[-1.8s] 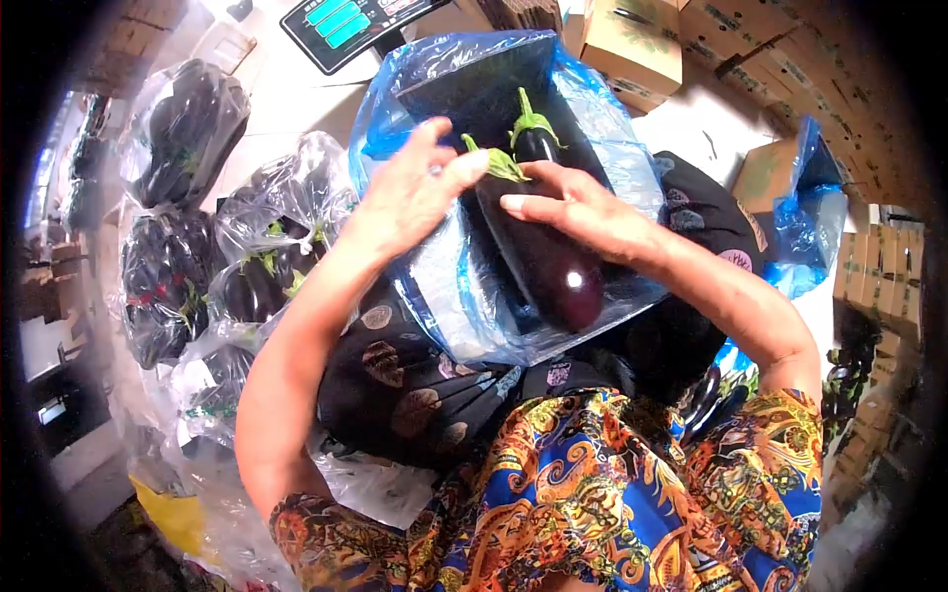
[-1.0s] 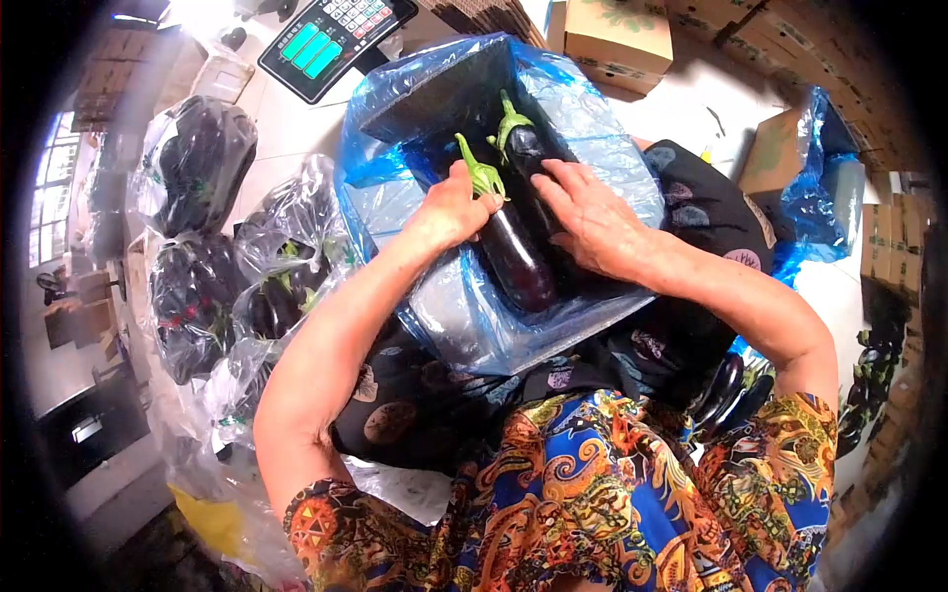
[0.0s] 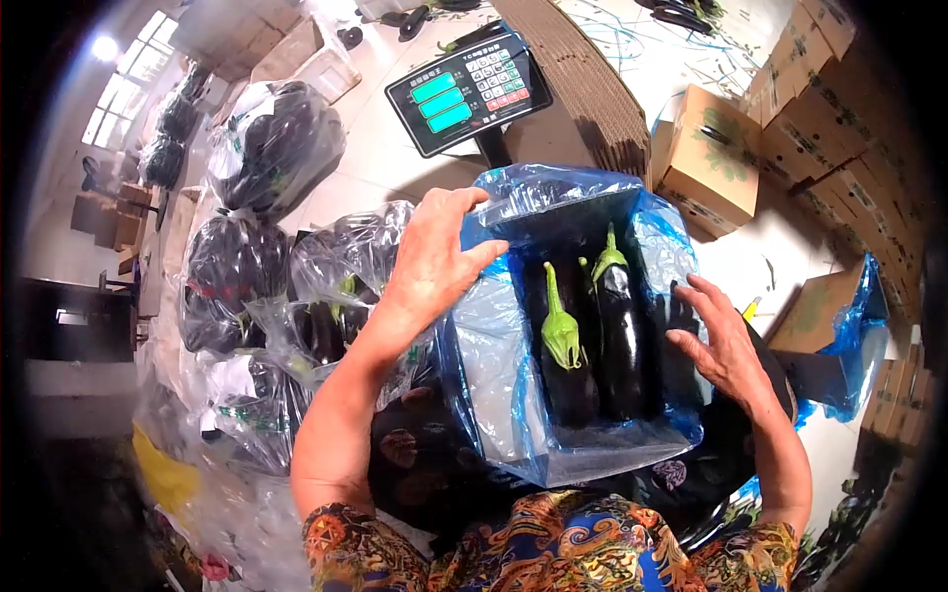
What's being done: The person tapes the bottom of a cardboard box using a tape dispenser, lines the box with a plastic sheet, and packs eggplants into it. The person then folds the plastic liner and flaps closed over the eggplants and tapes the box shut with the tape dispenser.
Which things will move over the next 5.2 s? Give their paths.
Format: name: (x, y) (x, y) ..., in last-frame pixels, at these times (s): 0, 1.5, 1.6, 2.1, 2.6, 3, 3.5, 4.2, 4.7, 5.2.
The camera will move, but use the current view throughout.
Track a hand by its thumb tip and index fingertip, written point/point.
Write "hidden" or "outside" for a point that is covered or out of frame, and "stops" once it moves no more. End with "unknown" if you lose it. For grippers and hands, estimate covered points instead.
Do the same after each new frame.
purple eggplant: (567, 363) (571, 352) (575, 354) (580, 355) (586, 356) (586, 356) (586, 356) (585, 354) (579, 356) (569, 362)
purple eggplant: (621, 334) (621, 334) (621, 334) (621, 334) (626, 329) (636, 323) (645, 338) (639, 337) (628, 324) (608, 323)
left hand: (497, 247)/(479, 195) (564, 260)/(563, 245) (570, 261)/(564, 247) (576, 277)/(573, 256) (628, 288)/(605, 224) (622, 293)/(609, 258) (622, 307)/(636, 260) (572, 322)/(592, 275) (545, 310)/(595, 296) (554, 309)/(574, 307)
right hand: (675, 337)/(684, 292) (644, 354)/(642, 316) (641, 358)/(639, 320) (641, 351)/(640, 311) (655, 357)/(658, 344) (648, 357)/(660, 337) (629, 361)/(646, 316) (627, 352)/(637, 305) (609, 331)/(649, 293) (600, 339)/(634, 271)

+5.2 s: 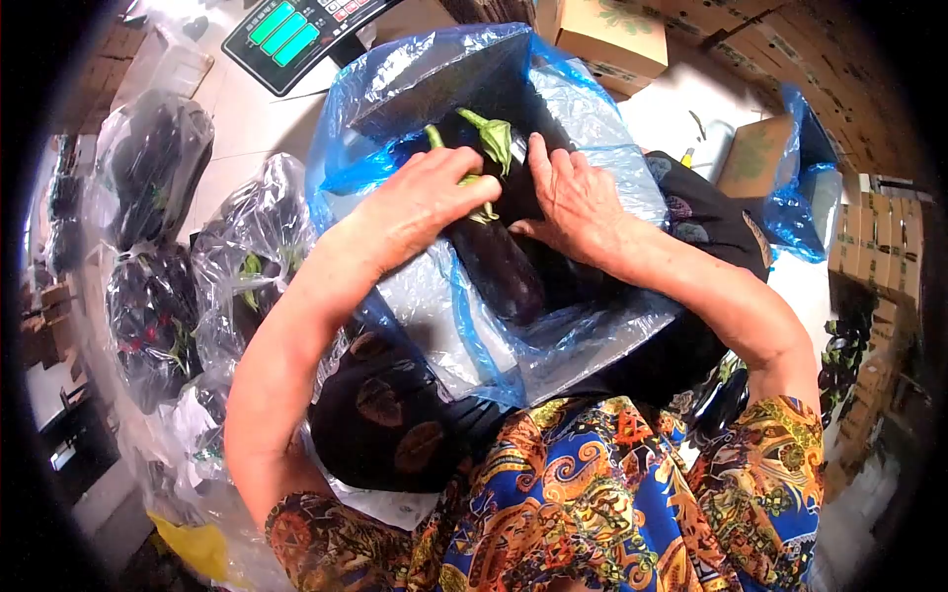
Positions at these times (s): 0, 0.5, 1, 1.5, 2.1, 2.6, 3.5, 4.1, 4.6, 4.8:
purple eggplant: (527, 200) (530, 194) (537, 204) (572, 240) (572, 240) (572, 240) (572, 240) hidden hidden hidden
blue plastic liner: (447, 274) (447, 274) (447, 274) (455, 228) (495, 239) (496, 211) (510, 250) (470, 266) (483, 280) (490, 270)
left hand: (456, 203)/(480, 192) (449, 198)/(487, 166) (480, 258)/(486, 165) (377, 112)/(337, 64) (475, 169)/(475, 146) (434, 237)/(451, 189) (366, 211)/(408, 168) (360, 220)/(373, 150) (497, 364)/(487, 338) (494, 348)/(468, 262)
right hand: (525, 223)/(542, 135) (530, 222)/(542, 139) (542, 216)/(540, 147) (546, 74)/(553, 40) (586, 63)/(595, 53) (665, 184)/(664, 174) (667, 294)/(671, 286) (625, 276)/(609, 211) (514, 272)/(467, 257) (528, 227)/(516, 228)

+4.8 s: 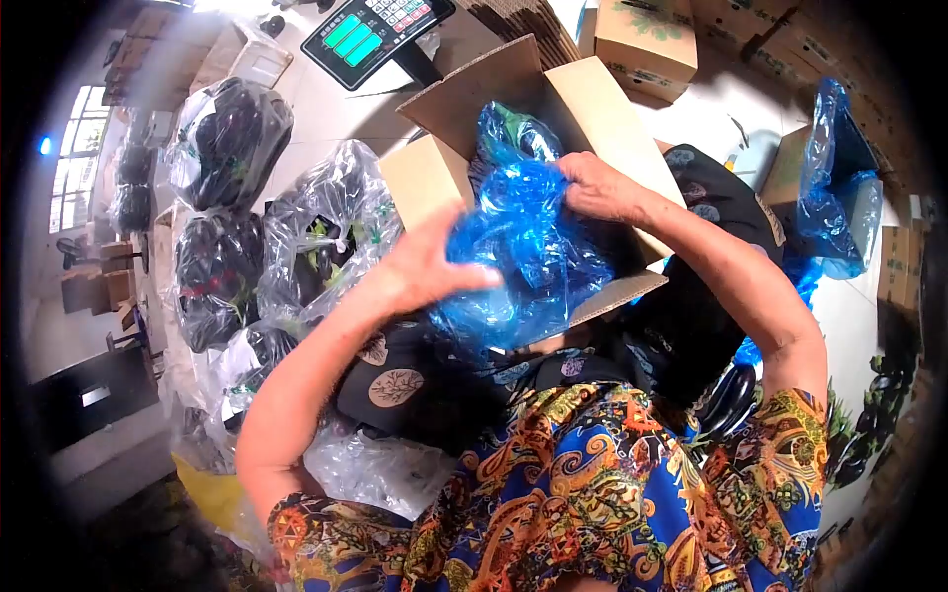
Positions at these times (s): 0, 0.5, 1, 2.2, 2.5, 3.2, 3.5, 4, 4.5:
blue plastic liner: (518, 240) (518, 223) (529, 222) (512, 187) (517, 192) (510, 195) (509, 199) (520, 195) (517, 200)
left hand: (499, 285)/(489, 218) (532, 191)/(517, 169) (516, 226)/(524, 217) (569, 256)/(578, 238) (492, 177)/(500, 162) (514, 178)/(525, 169) (507, 162)/(511, 151) (501, 178)/(507, 165) (493, 126)/(499, 91)
right hand: (546, 196)/(538, 199) (543, 216)/(534, 214) (586, 251)/(588, 238) (555, 182)/(566, 199) (572, 217)/(580, 213) (557, 212)/(542, 202) (567, 226)/(548, 207) (536, 207)/(536, 196) (533, 203)/(529, 184)

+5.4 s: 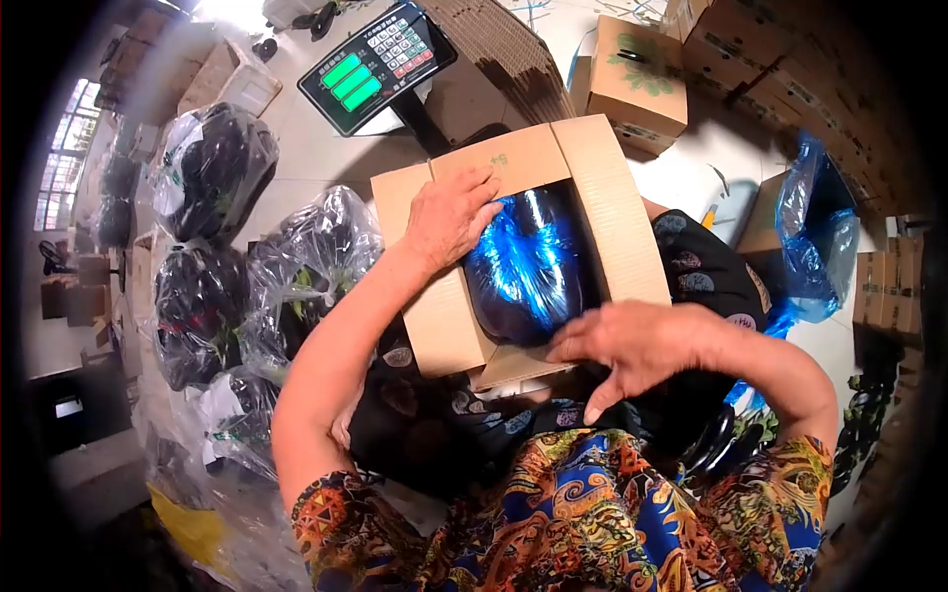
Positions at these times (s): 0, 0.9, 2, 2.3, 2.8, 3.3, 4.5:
yellow tape dispenser: hidden hidden hidden (656, 237) (656, 237) (656, 237) (618, 182)
left hand: (498, 213)/(497, 185) (513, 294)/(501, 193) (528, 173)/(499, 129) (520, 165)/(500, 132) (514, 164)/(503, 132) (513, 158)/(504, 132) (514, 132)/(538, 147)
right hand: (580, 405)/(564, 355) (560, 237)/(568, 212) (547, 200)/(563, 163) (543, 217)/(547, 150) (543, 227)/(547, 125) (574, 195)/(584, 138) (612, 238)/(628, 162)

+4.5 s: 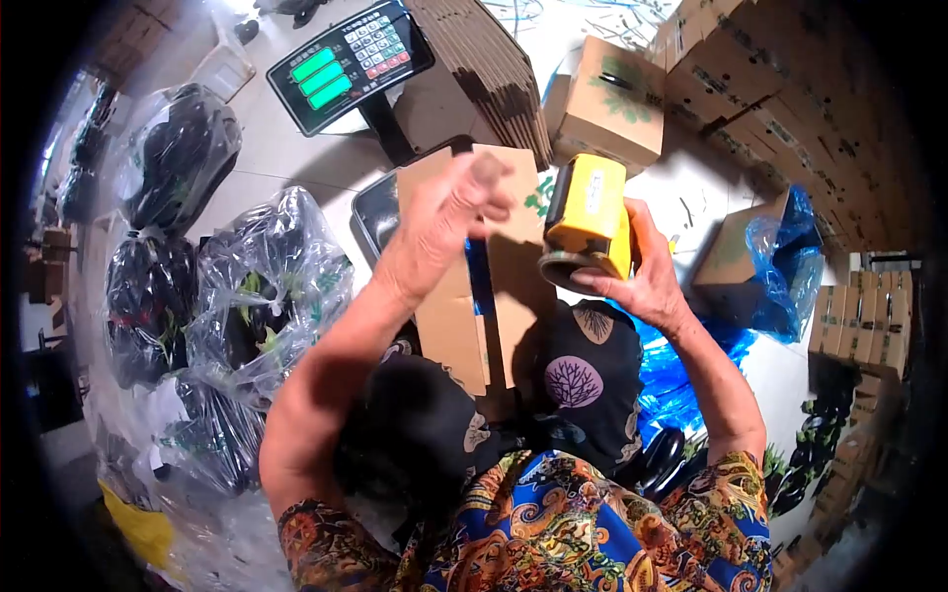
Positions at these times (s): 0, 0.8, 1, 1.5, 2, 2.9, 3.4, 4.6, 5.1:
cardboard box with green print: (477, 274) (477, 274) (477, 274) (477, 274) (477, 274) (473, 270) (479, 265) (442, 251) (438, 249)
yellow tape dispenser: (590, 222) (450, 253) (478, 255) (475, 254) (482, 257) (512, 264) (595, 262) (392, 231) (568, 259)
left hand: (486, 163)/(507, 175) (360, 244)/(373, 253) (330, 265)/(338, 275) (391, 262)/(393, 278) (423, 264)/(421, 265) (499, 176)/(480, 160) (458, 164)/(453, 144) (384, 220)/(396, 210) (371, 210)/(381, 208)
right hand: (575, 279)/(601, 199) (489, 297)/(483, 215) (517, 293)/(507, 218) (526, 284)/(499, 219) (532, 288)/(503, 222) (551, 287)/(538, 234) (610, 288)/(608, 243) (426, 252)/(421, 213) (586, 287)/(593, 247)

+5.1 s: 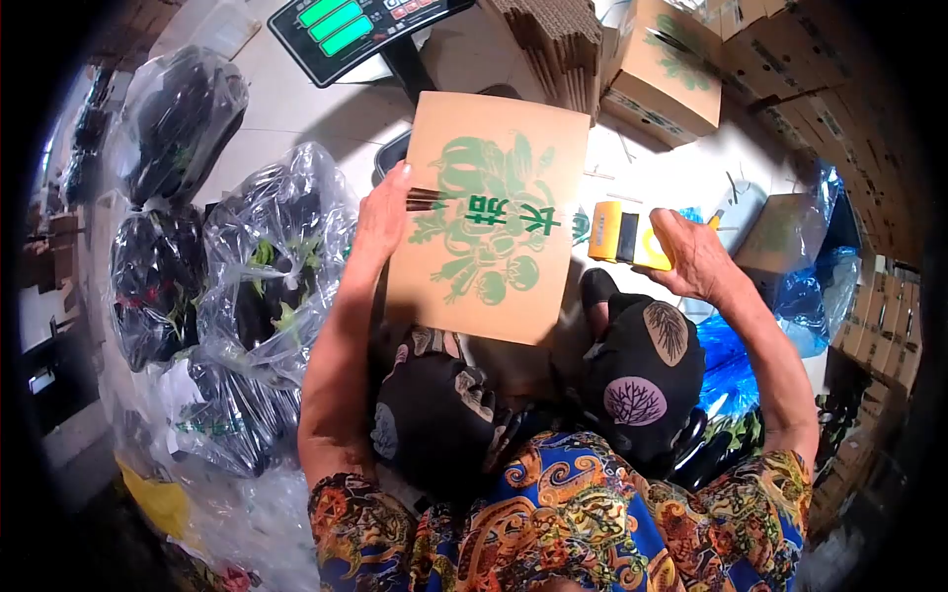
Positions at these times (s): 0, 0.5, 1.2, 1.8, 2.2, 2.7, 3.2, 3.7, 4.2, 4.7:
cardboard box with green print: (486, 219) (495, 213) (526, 203) (452, 207) (461, 204) (467, 203) (499, 198) (571, 206) (591, 211) (594, 234)
yellow tape dispenser: (631, 238) (599, 238) (474, 185) (561, 208) (628, 251) (552, 226) (652, 244) (588, 183) (598, 230) (598, 230)
left hand: (402, 169)/(413, 165) (405, 168)/(442, 179) (422, 156)/(475, 146) (381, 160)/(396, 152) (372, 165)/(382, 164) (380, 159)/(389, 164) (425, 142)/(428, 133) (510, 138)/(513, 138) (471, 156)/(456, 161) (476, 172)/(460, 171)
right hand: (646, 269)/(657, 226) (601, 261)/(612, 224) (532, 214)/(538, 170) (591, 241)/(604, 194) (629, 271)/(644, 242) (577, 236)/(576, 220) (646, 254)/(652, 232) (598, 176)/(606, 172) (677, 115)/(652, 125) (668, 199)/(662, 166)

